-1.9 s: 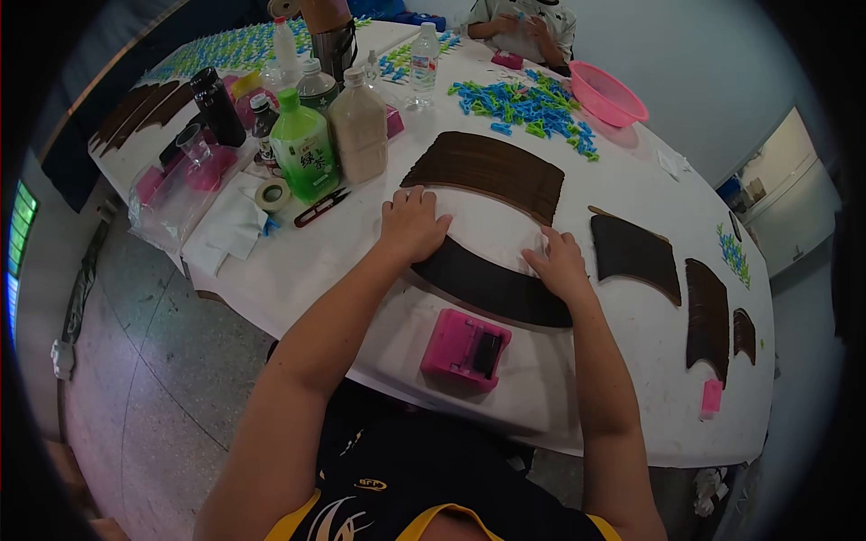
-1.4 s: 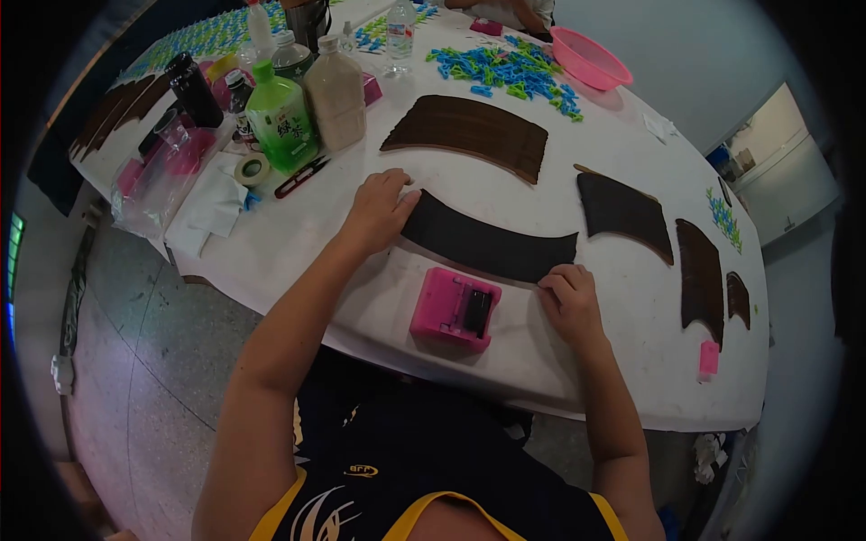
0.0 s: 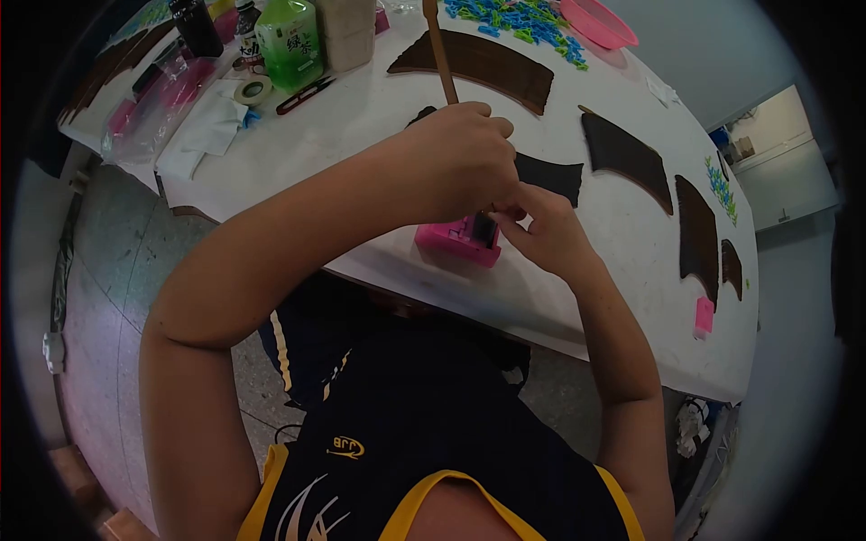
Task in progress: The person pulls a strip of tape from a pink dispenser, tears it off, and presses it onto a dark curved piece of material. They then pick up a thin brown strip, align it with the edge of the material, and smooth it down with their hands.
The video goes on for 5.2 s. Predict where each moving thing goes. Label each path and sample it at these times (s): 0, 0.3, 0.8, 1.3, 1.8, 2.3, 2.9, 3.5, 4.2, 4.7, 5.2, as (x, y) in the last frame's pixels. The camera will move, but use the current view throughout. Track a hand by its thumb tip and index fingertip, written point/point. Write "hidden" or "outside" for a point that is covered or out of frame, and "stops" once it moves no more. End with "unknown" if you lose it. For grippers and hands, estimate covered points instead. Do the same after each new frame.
thin brown leather strip: (445, 74) (458, 80) (435, 89) (388, 161) (391, 167) (525, 233) (571, 238) (622, 205) (549, 132) (518, 93) (475, 78)
left hand: (480, 188)/(478, 192) (484, 189)/(474, 193) (471, 186)/(470, 192) (455, 213)/(465, 210) (460, 219)/(475, 214) (465, 214)/(485, 211) (482, 219)/(497, 216) (523, 218)/(528, 208) (430, 122)/(444, 114) (398, 81)/(407, 76) (453, 91)/(459, 85)
right hand: (496, 214)/(498, 205) (493, 216)/(497, 206) (491, 216)/(492, 201) (517, 228)/(510, 221) (526, 235)/(518, 227) (617, 288)/(615, 279) (651, 276)/(651, 269) (719, 210)/(719, 199) (660, 224)/(649, 202) (612, 156)/(613, 149) (561, 109)/(561, 108)

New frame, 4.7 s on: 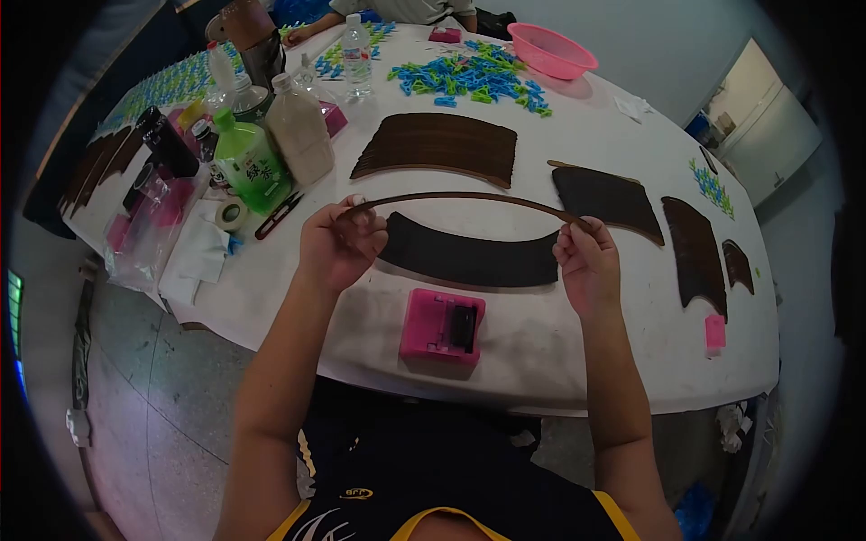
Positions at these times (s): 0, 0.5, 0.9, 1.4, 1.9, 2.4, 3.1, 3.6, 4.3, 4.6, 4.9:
thin brown leather strip: (467, 195) (431, 173) (428, 180) (430, 180) (437, 172) (436, 170) (436, 169) (427, 169) (428, 170) (427, 171) hidden
left hand: (350, 210)/(356, 203) (414, 189)/(419, 180) (444, 204)/(449, 201) (424, 218)/(414, 203) (428, 210)/(415, 189) (428, 206)/(414, 186) (417, 204)/(398, 190) (405, 203)/(382, 190) (403, 199)/(378, 188) (373, 200)/(365, 195) (335, 265)/(331, 248)
right hand: (578, 229)/(579, 220) (521, 188)/(521, 185) (497, 200)/(502, 197) (489, 226)/(498, 204) (478, 224)/(496, 196) (478, 222)/(497, 193) (478, 221)/(499, 191) (478, 221)/(499, 191) (478, 221)/(499, 191) (506, 222)/(518, 195) (622, 305)/(627, 302)

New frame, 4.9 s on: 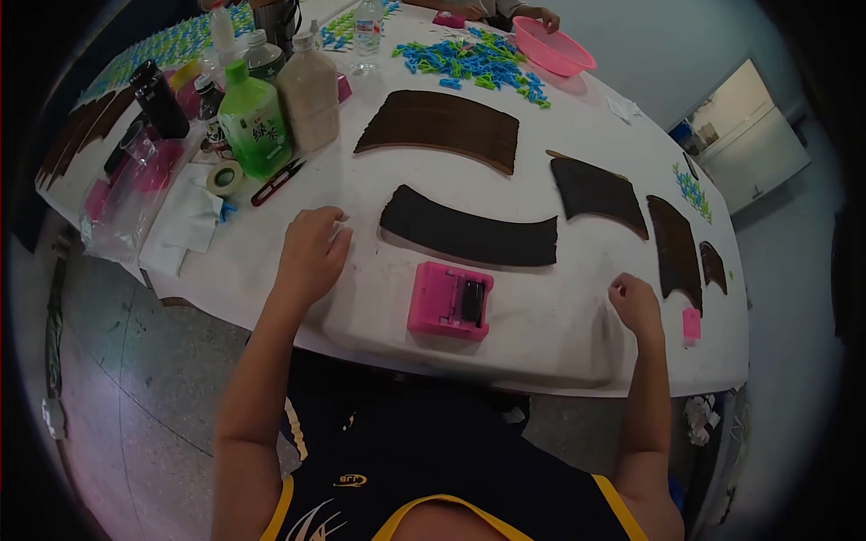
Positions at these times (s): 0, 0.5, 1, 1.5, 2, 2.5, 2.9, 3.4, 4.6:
left hand: (344, 234)/(339, 217) (346, 256)/(344, 241) (347, 256)/(345, 242) (348, 257)/(348, 246) (343, 255)/(346, 234) stops
right hand: (613, 290)/(617, 288) (562, 293)/(565, 287) (561, 293)/(566, 287) (653, 245)/(660, 244) (633, 257)/(638, 258) (610, 282)/(611, 271) (640, 251)/(642, 248) (633, 291)/(626, 285) (650, 251)/(641, 241)

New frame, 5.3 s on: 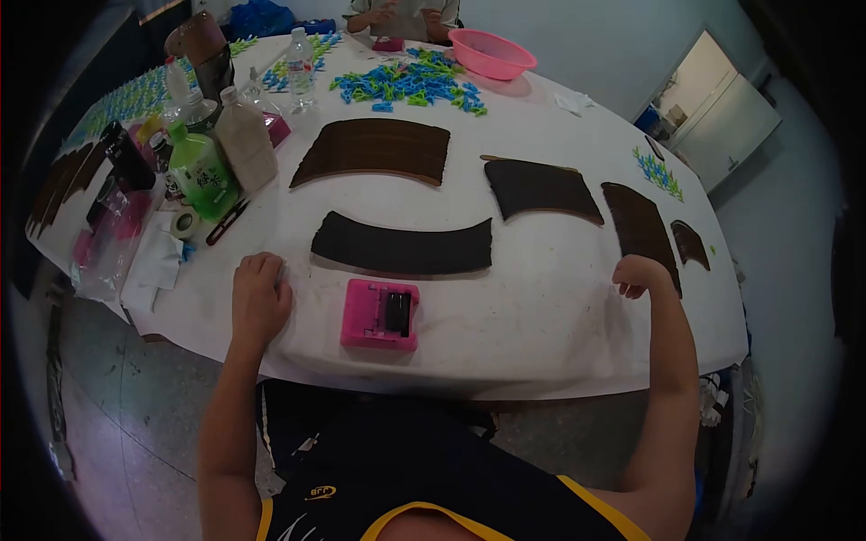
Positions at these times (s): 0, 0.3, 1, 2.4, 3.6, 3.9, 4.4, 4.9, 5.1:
thin brown leather strip: hidden hidden hidden hidden (324, 199) (338, 198) (314, 212) (299, 281) (300, 283)
left hand: (279, 284)/(280, 266) (278, 293)/(279, 276) (364, 540)/outside (239, 274)/(243, 260) (365, 283)/(367, 287) (373, 287)/(367, 292) (356, 292)/(357, 297) (366, 313)/(377, 309) (369, 316)/(379, 311)
right hand: (614, 277)/(613, 278) (621, 169)/(624, 144) (471, 258)/(470, 251) (465, 274)/(471, 271) (403, 307)/(400, 294) (399, 308)/(395, 292) (399, 307)/(395, 293) (429, 313)/(418, 307) (432, 313)/(420, 309)

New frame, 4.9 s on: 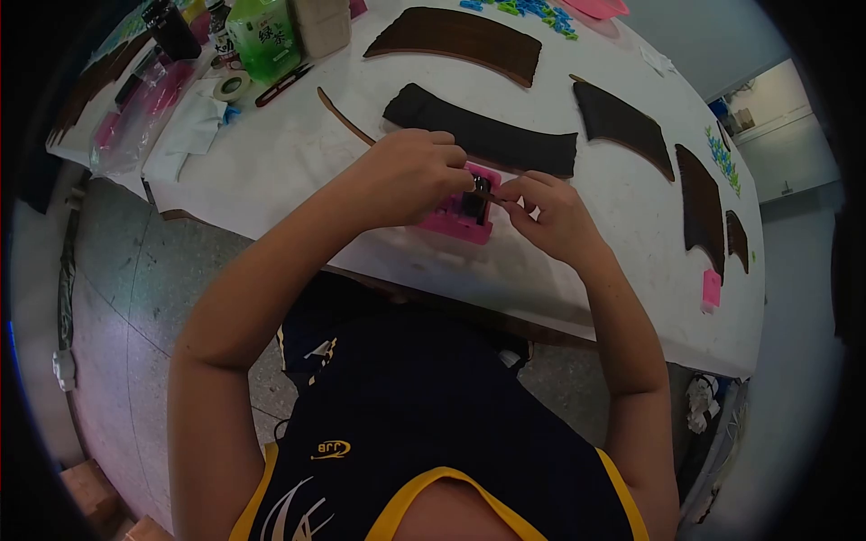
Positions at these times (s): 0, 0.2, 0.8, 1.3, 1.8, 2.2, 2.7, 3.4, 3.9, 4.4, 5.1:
thin brown leather strip: (369, 141) (370, 144) (506, 204) (520, 209) (602, 192) (631, 172) (568, 173) (494, 46) (455, 47) (452, 60) (454, 65)
left hand: (443, 190)/(457, 187) (445, 195)/(458, 190) (449, 195)/(467, 189) (453, 193)/(471, 186) (485, 191)/(504, 184) (513, 195)/(520, 183) (463, 148)/(481, 136) (365, 68)/(376, 63) (405, 65)/(414, 57) (447, 85)/(451, 79) (443, 91)/(426, 74)
right hand: (513, 205)/(503, 195) (514, 207)/(504, 199) (610, 253)/(606, 246) (622, 264)/(622, 256) (704, 218)/(703, 209) (729, 177)/(729, 156) (667, 231)/(662, 227) (609, 124)/(615, 108) (556, 76)/(556, 74) (530, 85)/(532, 85) (524, 101)/(526, 98)

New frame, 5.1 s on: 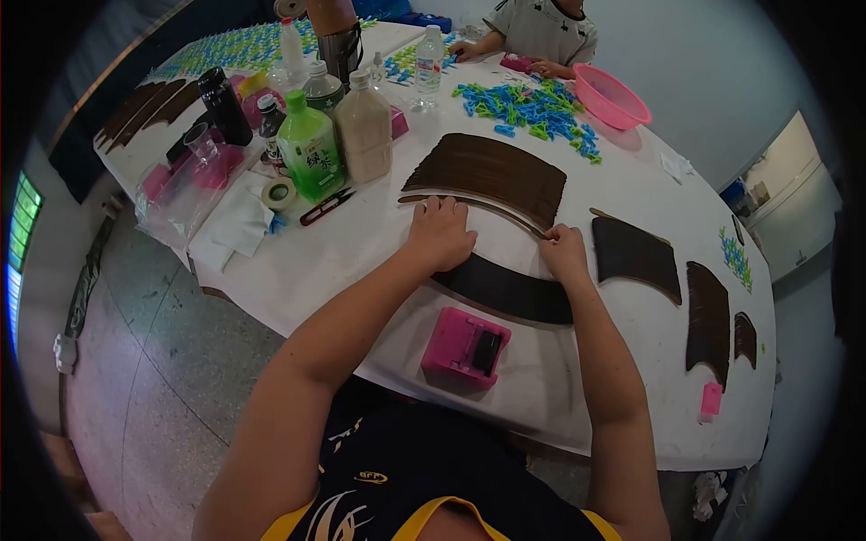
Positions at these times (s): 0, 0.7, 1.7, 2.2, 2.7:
left hand: (471, 236)/(457, 215) (473, 240)/(463, 217) (471, 233)/(459, 211) (450, 229)/(431, 210) (452, 225)/(429, 207)
right hand: (544, 242)/(547, 237) (544, 255)/(552, 241) (530, 259)/(541, 235) stops

